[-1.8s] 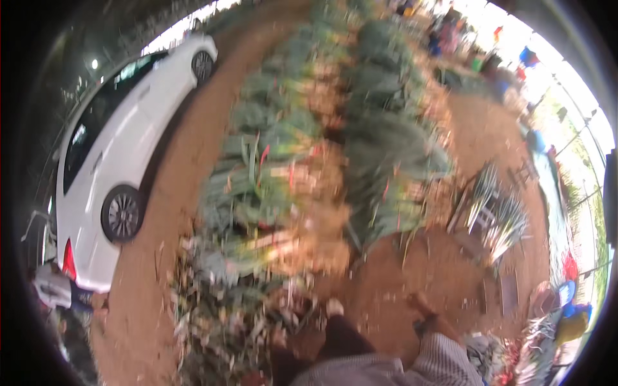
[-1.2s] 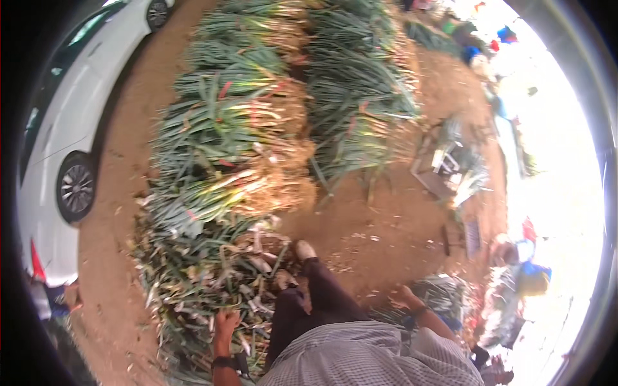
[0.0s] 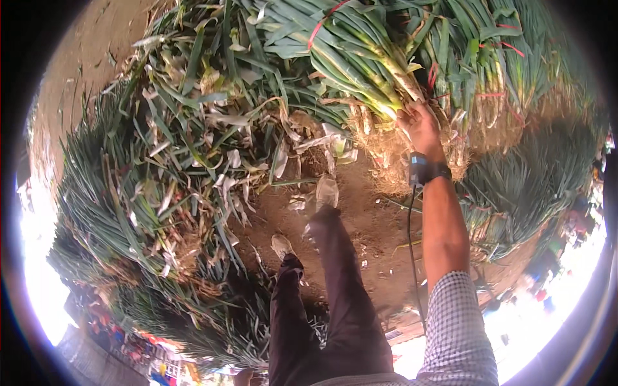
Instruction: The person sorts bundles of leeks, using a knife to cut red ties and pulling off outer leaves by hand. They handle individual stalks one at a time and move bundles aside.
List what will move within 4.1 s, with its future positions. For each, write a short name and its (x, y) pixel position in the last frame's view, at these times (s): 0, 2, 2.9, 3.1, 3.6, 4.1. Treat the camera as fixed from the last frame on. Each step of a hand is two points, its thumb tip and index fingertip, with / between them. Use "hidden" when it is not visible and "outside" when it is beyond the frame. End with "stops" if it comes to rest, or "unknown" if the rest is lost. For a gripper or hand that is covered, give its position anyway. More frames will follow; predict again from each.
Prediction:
leek bundle: (357, 68) (295, 303) (294, 275) stops
leek bundle: hidden (355, 83) (355, 83) (355, 83) (351, 83) (333, 23)
red plastic tie: (323, 21) (280, 281) (296, 288) stops
left hand: (253, 377)/(249, 365) (391, 367)/(394, 364) (389, 355)/(393, 352) (397, 356)/(400, 353) (406, 354)/(408, 350) (410, 347)/(412, 343)
right hand: (418, 99)/(412, 99) (301, 319)/(302, 316) (391, 207)/(394, 201) (390, 153)/(390, 138) (373, 95)/(369, 85) (396, 84)/(396, 76)

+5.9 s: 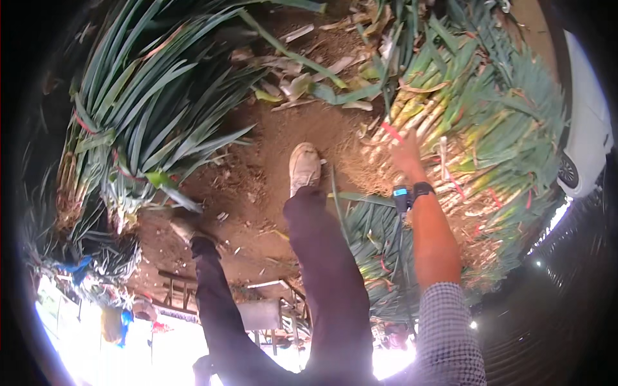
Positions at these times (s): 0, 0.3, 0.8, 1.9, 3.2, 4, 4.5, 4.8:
leek bundle: (420, 106) (443, 105) (401, 133) (223, 250) (219, 240) stops
long knife with wooden handle: hidden hidden hidden (86, 272) (86, 272) (86, 272) (87, 258) (86, 301)
red plastic tie: (392, 132) (423, 131) (377, 171) (203, 262) (210, 260) stops
red plastic tie: hidden hidden hidden (260, 194) (232, 215) stops
left hand: (214, 359)/(218, 357) (212, 355)/(216, 352) (165, 323)/(168, 320) (174, 292)/(173, 282) (183, 317)/(180, 318) (110, 275)/(104, 272) (111, 263)/(110, 262) (110, 303)/(110, 300)
right hand: (395, 141)/(413, 125) (419, 140)/(428, 142) (375, 187)/(386, 188) (200, 277)/(204, 273) (213, 325)/(215, 323) (246, 351)/(251, 350) (225, 348)/(227, 346) (209, 355)/(211, 351)

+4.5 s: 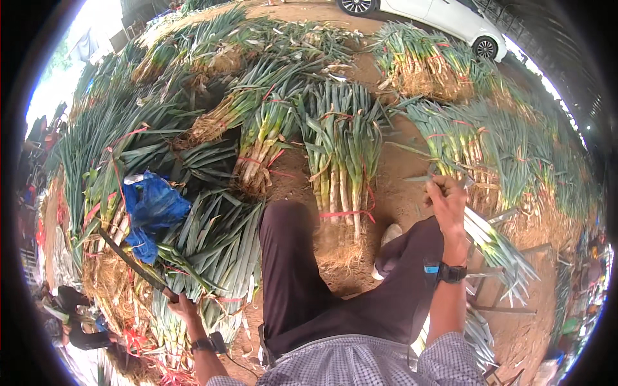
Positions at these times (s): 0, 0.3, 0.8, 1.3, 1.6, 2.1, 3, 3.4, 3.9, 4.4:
long knife with wooden handle: (140, 270) (104, 253) (366, 122) (422, 169) (395, 229) (391, 248) (365, 239) (451, 173) (477, 99) (392, 120)
red plastic tie: (346, 214) (346, 214) (346, 214) (346, 214) (355, 215) (356, 213) (359, 212) (322, 178) (260, 97) (287, 148)
left hand: (180, 290)/(178, 294) (157, 273)/(157, 277) (370, 181)/(370, 171) (344, 206)/(346, 204) (345, 220)/(343, 217) (343, 215)/(340, 214) (348, 217)/(347, 218) (326, 176)/(326, 182) (244, 21)/(244, 20) (295, 124)/(287, 130)
right hand: (431, 180)/(431, 180) (412, 161)/(410, 161) (373, 179)/(374, 164) (413, 210)/(410, 211) (394, 268)/(397, 274) (394, 279)/(396, 286) (370, 269)/(370, 271) (451, 238)/(450, 228) (466, 117)/(459, 117) (391, 135)/(389, 141)

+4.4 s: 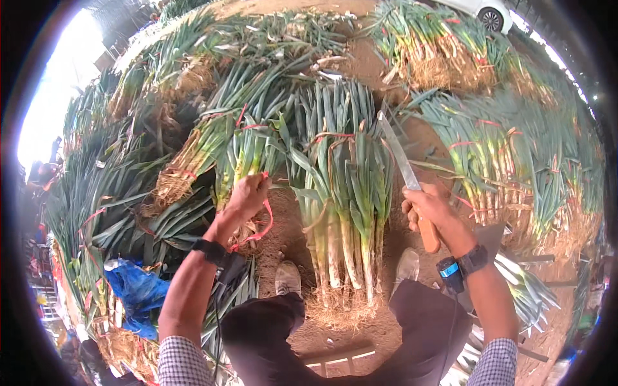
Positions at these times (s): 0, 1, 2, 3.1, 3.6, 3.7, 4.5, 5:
long knife with wooden handle: (409, 181) (369, 177) (462, 193) (438, 212) (439, 221) (439, 223) (440, 237) (529, 227)
red plastic tie: (263, 220) (290, 157) (258, 103) (230, 309) (247, 357) outside hidden hidden
red plastic tie: (335, 135) (343, 141) (269, 111) (239, 304) (227, 310) (242, 369) hidden hidden
left hand: (270, 178)/(261, 188) (336, 143)/(335, 143) (206, 30)/(218, 38) (205, 321)/(209, 318) outside outside (154, 319)/(152, 318) (292, 205)/(289, 214)
right hand: (406, 191)/(404, 195) (367, 181)/(368, 186) (463, 203)/(441, 204) (425, 225)/(412, 224) (408, 192)/(391, 192) (395, 212)/(378, 205) (441, 218)/(430, 221) (529, 251)/(514, 239)

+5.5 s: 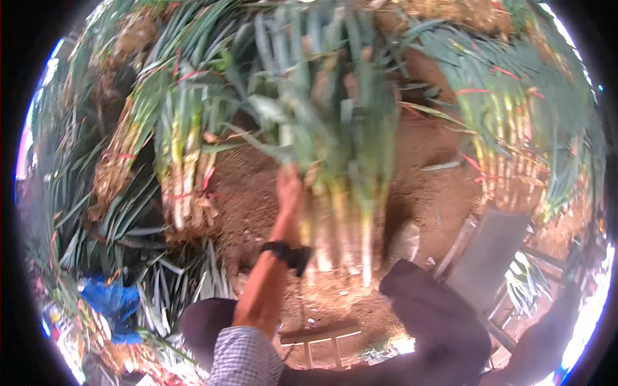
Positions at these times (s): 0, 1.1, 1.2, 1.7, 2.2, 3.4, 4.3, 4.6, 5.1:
leek bundle: (185, 145) (185, 145) (202, 132) (271, 141) (280, 170) (270, 171) stops
leek bundle: (333, 154) (370, 154) stops
long knife with wooden handle: hidden (555, 242) (554, 253) (545, 299) (379, 341) (458, 369) (292, 251) (287, 228) (287, 218)
red plastic tie: (183, 196) (183, 196) (201, 190) (303, 195) (303, 245) (261, 249) (130, 215) (206, 174) (208, 160)
red plastic tie: (191, 75) (191, 75) (200, 73) (236, 73) (253, 115) (245, 113) (245, 113) (245, 113) (256, 109)
left hand: (299, 162)/(298, 159) (185, 196)/(185, 186) (184, 195)/(183, 187) (283, 201)/(281, 198) (286, 230)/(286, 228) (266, 231)/(270, 227) (136, 152)/(136, 145) (228, 110)/(228, 110) (244, 116)/(239, 117)
right hand: (567, 312)/(560, 321) (543, 331)/(542, 296) (500, 349)/(515, 321) (535, 321)/(513, 311) (369, 376)/(369, 360) outside (289, 289)/(291, 273) (288, 270)/(290, 267) (294, 262)/(293, 255)

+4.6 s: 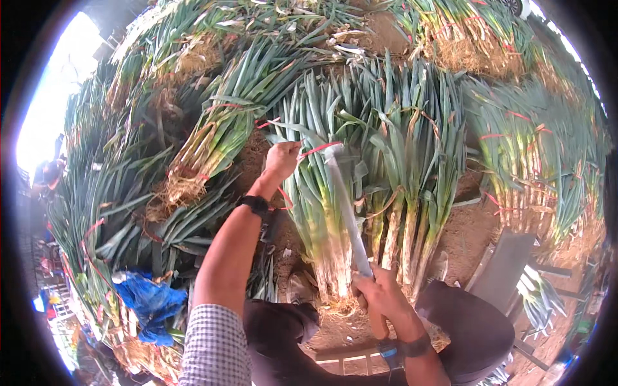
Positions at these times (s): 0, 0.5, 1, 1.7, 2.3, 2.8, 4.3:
long knife with wooden handle: (354, 241) (353, 235) (392, 193) (475, 274) (448, 210) (532, 268) (546, 184)
red plastic tie: (285, 195) (280, 188) (285, 197) (217, 249) hidden hidden hidden
red plastic tie: (317, 149) (319, 146) (289, 154) (222, 286) hidden hidden hidden
left hand: (296, 144)/(295, 144) (306, 151)/(300, 151) (291, 150)/(292, 153) (174, 221)/(187, 219) outside (142, 303)/(133, 293) (208, 161)/(208, 158)
right hand: (355, 274)/(352, 274) (360, 267)/(355, 264) (386, 245)/(387, 228) (442, 296)/(432, 296) (422, 228)/(414, 227) (535, 272)/(520, 254) (535, 212)/(532, 212)

